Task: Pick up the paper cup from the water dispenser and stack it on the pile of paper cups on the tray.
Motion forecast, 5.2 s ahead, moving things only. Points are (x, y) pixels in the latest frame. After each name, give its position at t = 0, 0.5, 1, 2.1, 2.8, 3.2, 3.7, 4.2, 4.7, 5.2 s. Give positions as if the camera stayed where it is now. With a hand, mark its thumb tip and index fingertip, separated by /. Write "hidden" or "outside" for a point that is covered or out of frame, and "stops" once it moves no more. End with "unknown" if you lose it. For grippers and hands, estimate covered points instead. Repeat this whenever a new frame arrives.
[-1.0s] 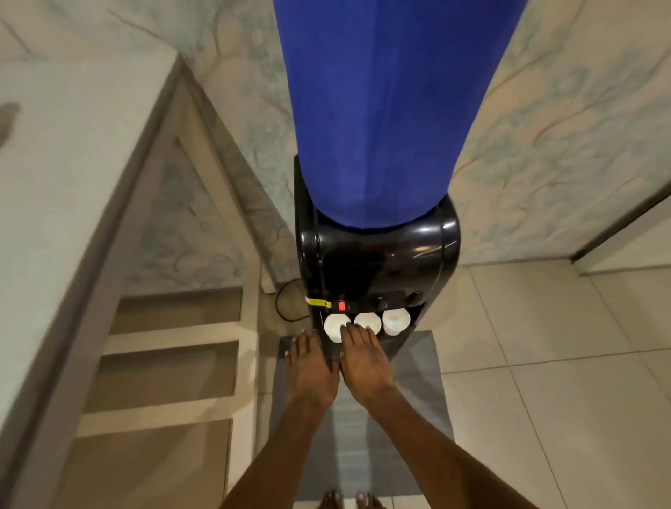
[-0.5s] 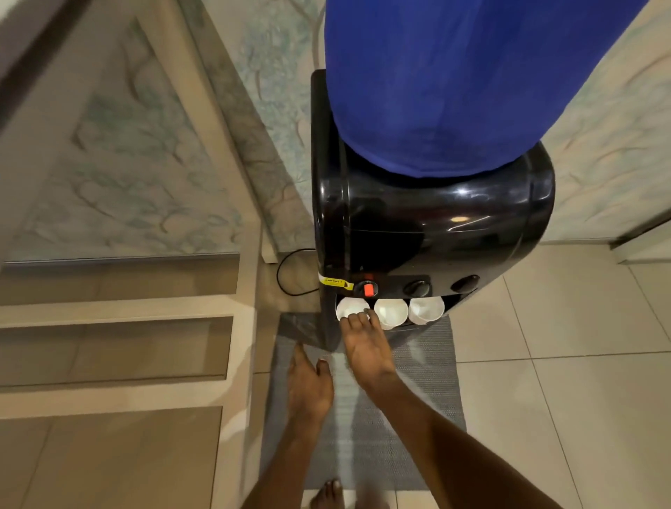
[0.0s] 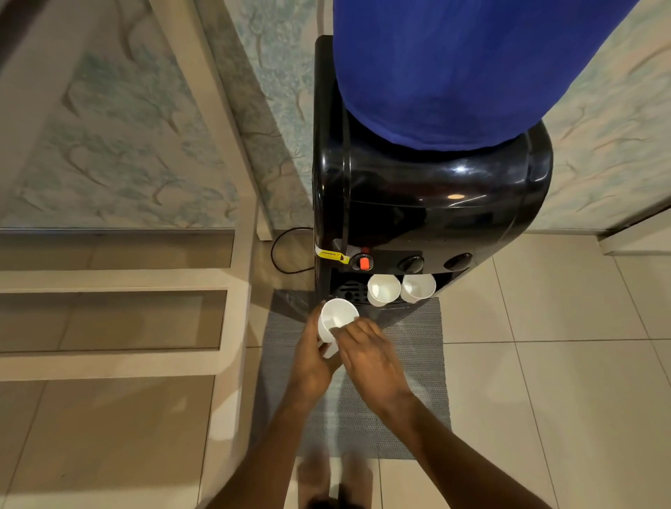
white paper cup: (338, 318) (342, 306) (334, 324) (344, 333) (353, 356) (209, 335) outside hidden hidden hidden
white paper cup: (384, 290) (384, 290) (384, 289) (348, 323) (359, 343) hidden hidden hidden hidden hidden
white paper cup: (417, 288) (417, 288) (417, 288) (418, 287) (385, 322) (362, 329) hidden hidden hidden hidden
left hand: (341, 349)/(332, 313) (358, 324)/(340, 295) (344, 344)/(331, 315) (355, 348)/(345, 316) (367, 367)/(356, 335) (392, 388)/(348, 329) unknown
right hand: (343, 362)/(332, 336) (375, 308)/(376, 290) (384, 327)/(383, 297) (413, 324)/(416, 289) (395, 373)/(384, 335) (375, 408)/(353, 347) unknown

